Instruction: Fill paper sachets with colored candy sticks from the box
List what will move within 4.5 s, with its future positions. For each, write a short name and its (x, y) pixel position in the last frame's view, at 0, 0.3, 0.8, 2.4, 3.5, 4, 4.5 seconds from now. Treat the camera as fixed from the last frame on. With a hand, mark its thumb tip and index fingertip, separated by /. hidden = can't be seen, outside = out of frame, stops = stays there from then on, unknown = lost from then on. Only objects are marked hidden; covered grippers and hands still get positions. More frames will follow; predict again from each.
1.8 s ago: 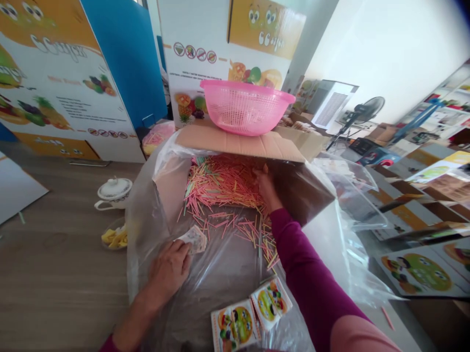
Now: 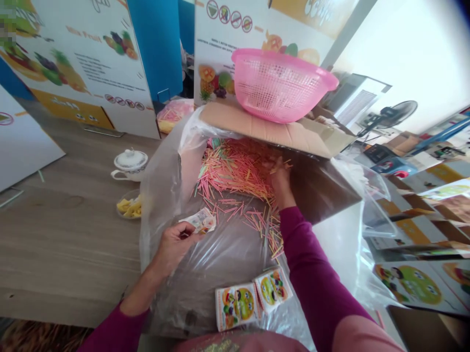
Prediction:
fruit-print paper sachet: (205, 225) (217, 224) (213, 227) (92, 265) stops
bunch of colored candy sticks: (280, 166) (263, 183) (230, 219) hidden hidden hidden hidden
left hand: (205, 234)/(196, 238) (217, 235)/(208, 239) (215, 236)/(208, 237) (197, 230)/(200, 239) (192, 230)/(199, 233) (191, 232)/(197, 235) (188, 229)/(195, 233)
right hand: (276, 155)/(264, 158) (261, 168)/(247, 176) (225, 216)/(199, 225) (269, 164)/(269, 164) (266, 175)/(264, 177) (271, 167)/(268, 167) unknown

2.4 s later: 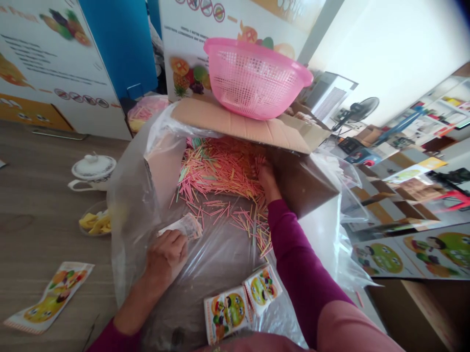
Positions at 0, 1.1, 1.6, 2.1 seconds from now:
left hand: (181, 238)/(185, 248) (176, 239)/(183, 241) (174, 241)/(182, 244) (171, 238)/(179, 242)
right hand: (253, 162)/(253, 162) (251, 173)/(249, 175) (255, 165)/(253, 165) unknown

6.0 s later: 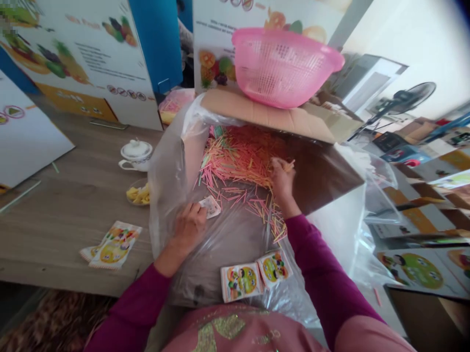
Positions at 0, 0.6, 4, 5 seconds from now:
fruit-print paper sachet: (209, 206) (214, 209) (126, 244) (126, 244)
fruit-print paper sachet: hidden hidden (204, 211) (219, 215)
bunch of colored candy sticks: (285, 166) (252, 203) hidden hidden
bunch of colored candy sticks: hidden hidden (280, 146) (238, 206)
left hand: (200, 216)/(203, 219) (214, 216)/(206, 221) (197, 211)/(199, 218) (222, 221)/(219, 219)
right hand: (273, 159)/(266, 159) (246, 190)/(220, 192) (267, 139)/(261, 142) (237, 195)/(217, 206)

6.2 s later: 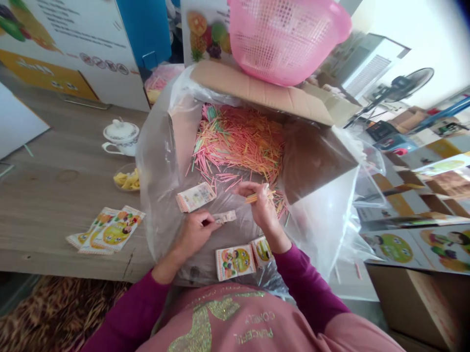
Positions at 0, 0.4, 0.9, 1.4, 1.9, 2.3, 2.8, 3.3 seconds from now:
fruit-print paper sachet: (224, 217) (225, 208) (226, 212) (226, 212) (225, 212) (225, 210) (225, 207) (223, 211)
bunch of colored candy sticks: (258, 197) (245, 205) (245, 207) (243, 209) (250, 204) (239, 207) (234, 203) hidden
left hand: (218, 222)/(213, 229) (224, 217)/(216, 220) (223, 217)/(218, 219) (224, 219)/(221, 220) (226, 217)/(221, 219) (224, 216)/(220, 217) (228, 215)/(223, 218) (223, 214)/(221, 212)
right hand: (263, 182)/(237, 188) (240, 199)/(214, 201) (236, 202)/(213, 207) (232, 204)/(212, 211) (248, 194)/(222, 195) (232, 199)/(210, 207) (231, 191)/(208, 206) (228, 213)/(215, 189)

